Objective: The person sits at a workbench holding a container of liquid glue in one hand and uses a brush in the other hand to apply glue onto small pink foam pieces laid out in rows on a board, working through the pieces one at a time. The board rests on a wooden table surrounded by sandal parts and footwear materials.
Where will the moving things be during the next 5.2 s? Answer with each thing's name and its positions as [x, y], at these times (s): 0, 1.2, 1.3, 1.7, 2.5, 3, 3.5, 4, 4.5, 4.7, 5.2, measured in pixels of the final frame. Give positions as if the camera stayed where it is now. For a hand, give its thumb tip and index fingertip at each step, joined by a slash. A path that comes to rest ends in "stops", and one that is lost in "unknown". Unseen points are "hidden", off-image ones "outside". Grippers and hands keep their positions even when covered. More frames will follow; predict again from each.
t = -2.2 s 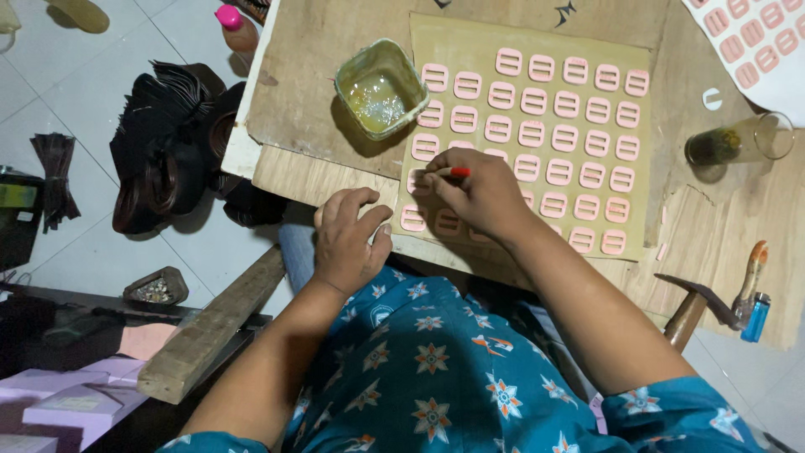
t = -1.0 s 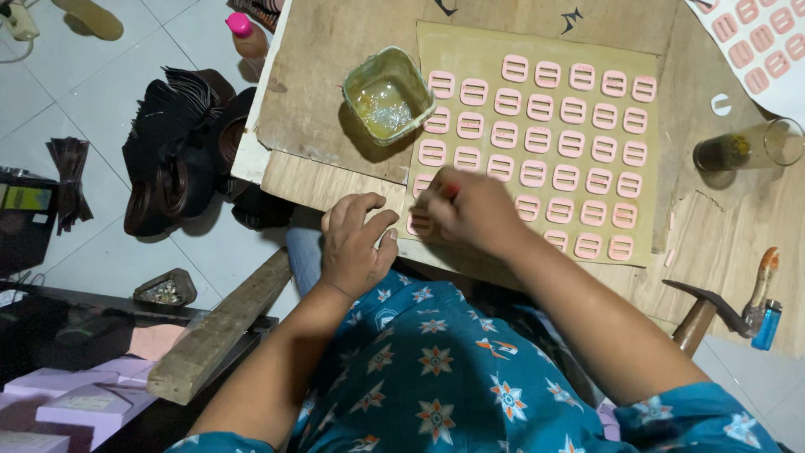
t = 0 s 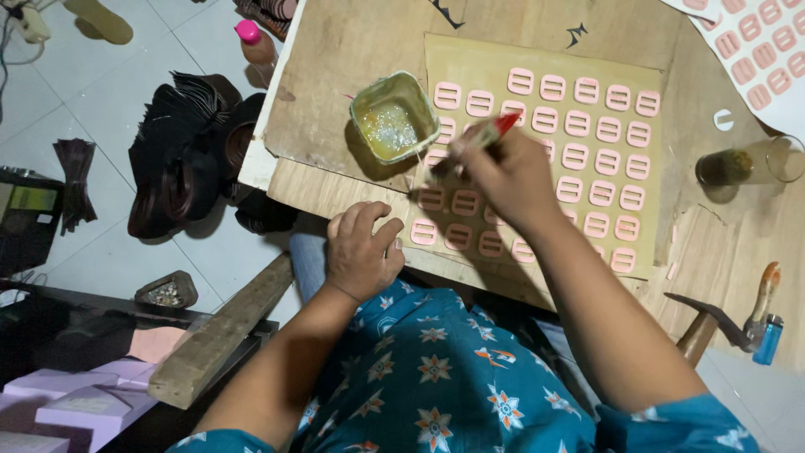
small brush with red-tipped handle: [478, 141] [442, 221] [446, 229] [459, 209] [447, 172] [468, 215] [500, 224] [634, 282] [600, 266] [564, 243] [491, 213]
square plastic glue container: [394, 118] [394, 118] [394, 118] [394, 118] [394, 118] [394, 118] [394, 118] [394, 118] [390, 120] [411, 139] [468, 205]
left hand: [398, 244]/[401, 227] [397, 244]/[399, 227] [398, 243]/[400, 227] [397, 243]/[400, 227] [397, 244]/[400, 227] [397, 243]/[401, 225] [395, 243]/[394, 226] [382, 239]/[380, 228] [388, 172]/[326, 89] [405, 178]/[364, 97] [425, 230]/[437, 172]
right hand: [456, 146]/[457, 151] [432, 228]/[434, 213] [436, 233]/[435, 218] [447, 212]/[449, 202] [440, 179]/[440, 168] [452, 213]/[464, 212] [496, 222]/[497, 218] [647, 276]/[635, 277] [609, 266]/[604, 258] [571, 252]/[567, 231] [479, 221]/[484, 204]

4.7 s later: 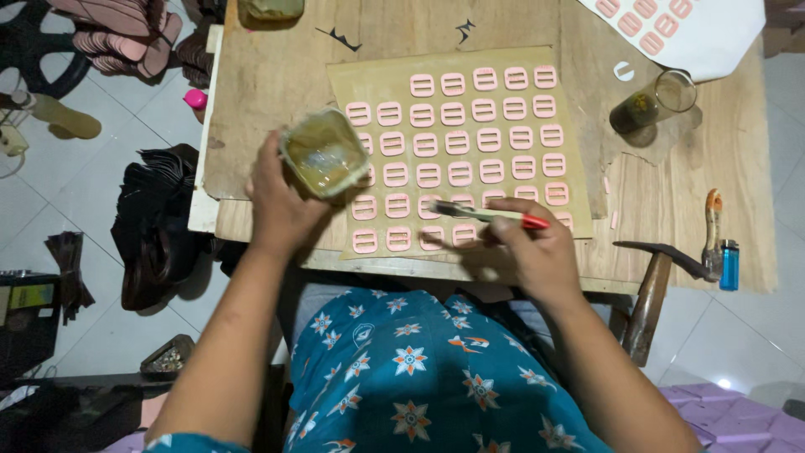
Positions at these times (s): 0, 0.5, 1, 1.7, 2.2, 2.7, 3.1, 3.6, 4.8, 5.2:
small brush with red-tipped handle: [491, 215] [412, 204] [436, 191] [395, 178] [400, 164] [391, 174] [398, 153] [384, 175] [369, 171] [401, 175]
square plastic glue container: [323, 154] [377, 199] [299, 124] [305, 109] [311, 108] stops
left hand: [340, 192]/[279, 128] [362, 234]/[346, 176] [332, 165]/[253, 118] [352, 153]/[258, 109] [349, 150]/[260, 108] stops
right hand: [497, 222]/[492, 204] [404, 213]/[404, 197] [447, 177]/[438, 177] [389, 186]/[385, 175] [388, 171]/[384, 161] [378, 185]/[381, 175] [388, 165]/[390, 158] [379, 176]/[382, 171] [370, 189]/[361, 186] [394, 188]/[390, 181]

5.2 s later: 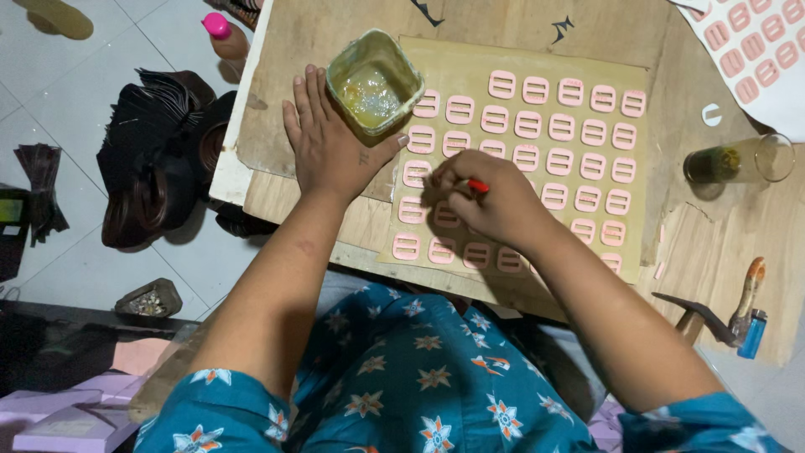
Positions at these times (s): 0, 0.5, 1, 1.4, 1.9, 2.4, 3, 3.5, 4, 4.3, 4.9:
small brush with red-tipped handle: [463, 185] [454, 173] [439, 183] [507, 169] [456, 183] [493, 162] [463, 155] [390, 94] [529, 133] [494, 171] [486, 130]
left hand: [406, 141]/[319, 69] [407, 142]/[321, 71] [406, 140]/[320, 68] [405, 142]/[321, 71] [406, 140]/[321, 70] [407, 139]/[320, 69] [405, 140]/[322, 68] [390, 141]/[336, 64] [409, 148]/[325, 68] stops
right hand: [452, 197]/[450, 189] [440, 181]/[438, 171] [432, 187]/[424, 175] [487, 170]/[490, 162] [439, 185]/[444, 176] [475, 157]/[476, 158] [447, 154]/[445, 148] [387, 104]/[374, 80] [514, 131]/[513, 134] [473, 172]/[479, 171] [464, 139]/[479, 144]

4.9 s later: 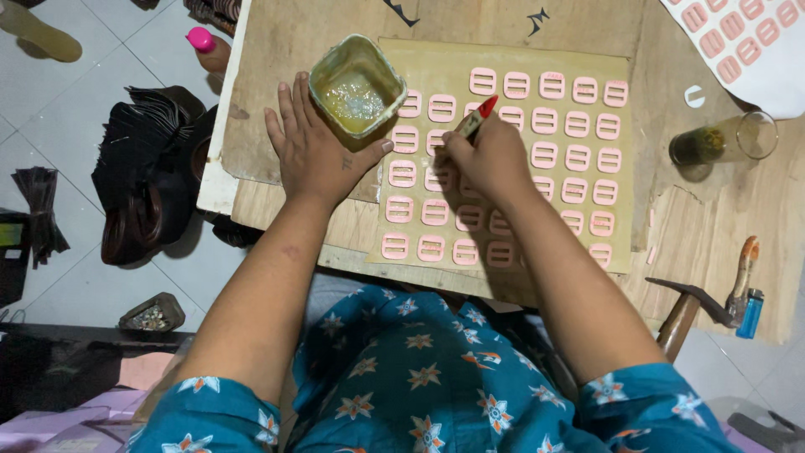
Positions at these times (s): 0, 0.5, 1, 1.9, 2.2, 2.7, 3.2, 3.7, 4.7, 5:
small brush with red-tipped handle: [468, 126] [442, 142] [492, 151] [470, 190] [465, 182] [465, 173] [475, 184] [470, 192] [455, 190] [456, 174]
right hand: [447, 136]/[463, 140] [423, 152]/[439, 152] [467, 155]/[476, 159] [453, 191]/[457, 184] [446, 186]/[448, 183] [446, 176]/[447, 172] [462, 190]/[454, 180] [456, 188]/[457, 178] [445, 197]/[443, 186] [446, 181]/[444, 168]

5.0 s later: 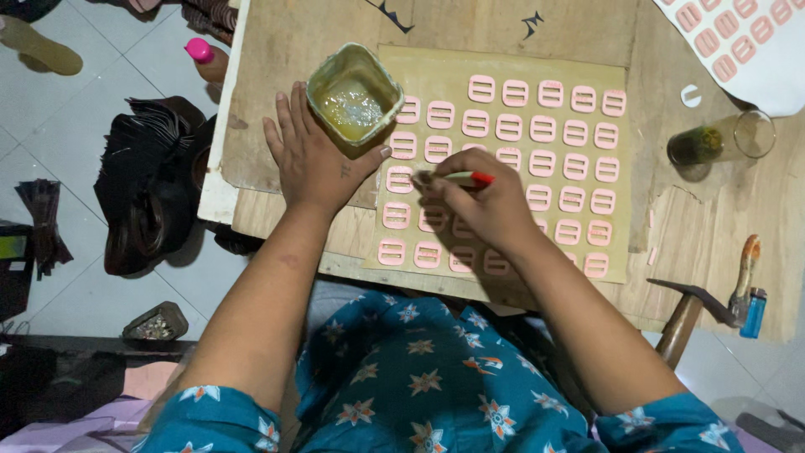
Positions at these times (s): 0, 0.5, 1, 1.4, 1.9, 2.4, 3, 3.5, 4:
small brush with red-tipped handle: [454, 179] [444, 149] [378, 107] [521, 120] [494, 199] [518, 143] [498, 189] [489, 197] [522, 208]
left hand: [391, 154]/[302, 87] [389, 153]/[302, 82] [372, 154]/[314, 79] [390, 149]/[303, 81] stops
right hand: [444, 186]/[442, 174] [430, 152]/[433, 145] [378, 117]/[366, 93] [530, 107]/[521, 111] [481, 205]/[482, 194] [494, 154]/[510, 156] [480, 190]/[491, 189] [476, 196]/[480, 188] [505, 200]/[509, 198]

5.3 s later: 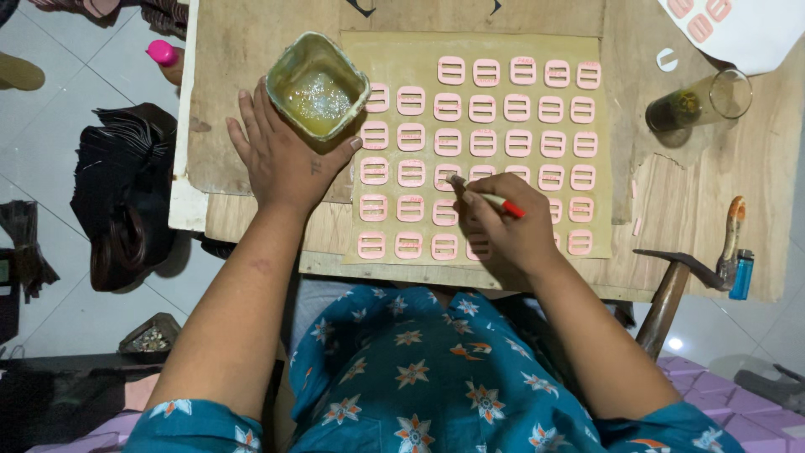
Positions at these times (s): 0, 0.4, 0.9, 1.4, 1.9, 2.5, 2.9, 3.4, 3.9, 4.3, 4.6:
small brush with red-tipped handle: [487, 198] [500, 171] [481, 167] [482, 136] [480, 180] [509, 170] [397, 119] [380, 96] [527, 188] [520, 164] [519, 147]
square plastic glue container: [317, 87] [317, 87] [317, 87] [317, 87] [317, 87] [317, 87] [331, 97] [334, 101] [317, 91] stops
right hand: [470, 197]/[472, 188] [489, 164]/[484, 165] [465, 163]/[457, 169] [456, 141]/[473, 156] [459, 180]/[468, 176] [487, 169]/[497, 164] [389, 132]/[385, 110] [377, 107]/[382, 88] [511, 192]/[519, 172] [499, 168]/[504, 164] [495, 157]/[502, 159]

